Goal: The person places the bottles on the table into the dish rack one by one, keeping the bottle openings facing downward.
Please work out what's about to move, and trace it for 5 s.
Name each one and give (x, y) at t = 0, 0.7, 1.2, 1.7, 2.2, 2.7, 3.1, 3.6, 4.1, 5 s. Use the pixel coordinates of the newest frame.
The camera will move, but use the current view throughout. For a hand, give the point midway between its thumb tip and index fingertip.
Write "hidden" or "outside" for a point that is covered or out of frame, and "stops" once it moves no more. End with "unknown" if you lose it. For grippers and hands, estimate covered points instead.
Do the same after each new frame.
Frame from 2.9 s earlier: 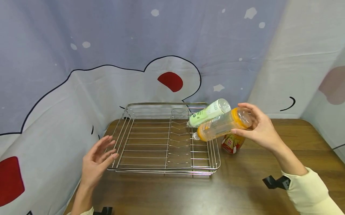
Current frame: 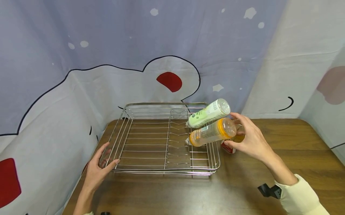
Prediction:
bottle with red and yellow label: (233, 138) (233, 138) (233, 138) (233, 136) (233, 136) (244, 132) (259, 129) (278, 122) (298, 116) hidden
right hand: (226, 128) (253, 123) (241, 133) (231, 138) (229, 140) (240, 137) (250, 134) (261, 128) (265, 126) (251, 129)

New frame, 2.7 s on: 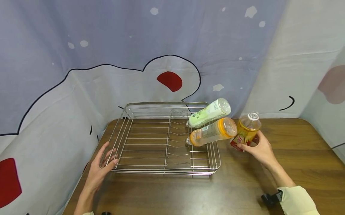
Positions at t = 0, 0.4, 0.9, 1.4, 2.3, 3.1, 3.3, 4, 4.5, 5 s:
bottle with red and yellow label: (245, 133) (259, 129) (275, 122) (288, 117) hidden hidden hidden (249, 154) (233, 158) (223, 160)
left hand: (112, 149) (112, 149) (112, 149) (112, 149) (110, 147) (136, 141) (147, 140) (176, 143) (187, 148) (193, 151)
right hand: (240, 137) (250, 134) (262, 128) (266, 126) (251, 128) (235, 134) (231, 135) (223, 142) (220, 146) (218, 149)

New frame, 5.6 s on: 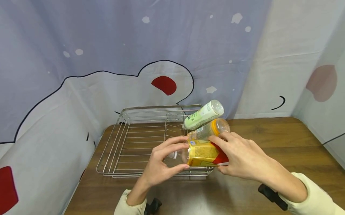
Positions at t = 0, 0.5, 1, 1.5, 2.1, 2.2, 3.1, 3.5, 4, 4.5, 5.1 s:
bottle with red and yellow label: (202, 153) (202, 153) (197, 153) (204, 157) (207, 157) (207, 157) (213, 153) (215, 151) (221, 150) (219, 153) (212, 154)
left hand: (187, 156) (180, 154) (173, 155) (179, 157) (182, 158) (182, 158) (157, 147) (132, 144) (110, 147) (113, 151) (113, 152)
right hand: (210, 152) (212, 151) (232, 152) (228, 156) (226, 155) (226, 155) (231, 151) (233, 150) (233, 147) (225, 149) (215, 149)

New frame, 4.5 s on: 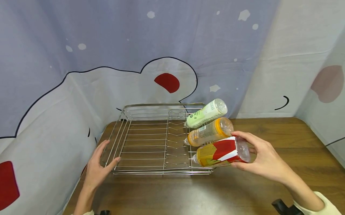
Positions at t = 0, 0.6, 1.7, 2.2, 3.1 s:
bottle with red and yellow label: (222, 152) (215, 154) (209, 155) stops
right hand: (229, 149) (218, 149) (212, 150) (218, 152) (257, 156)

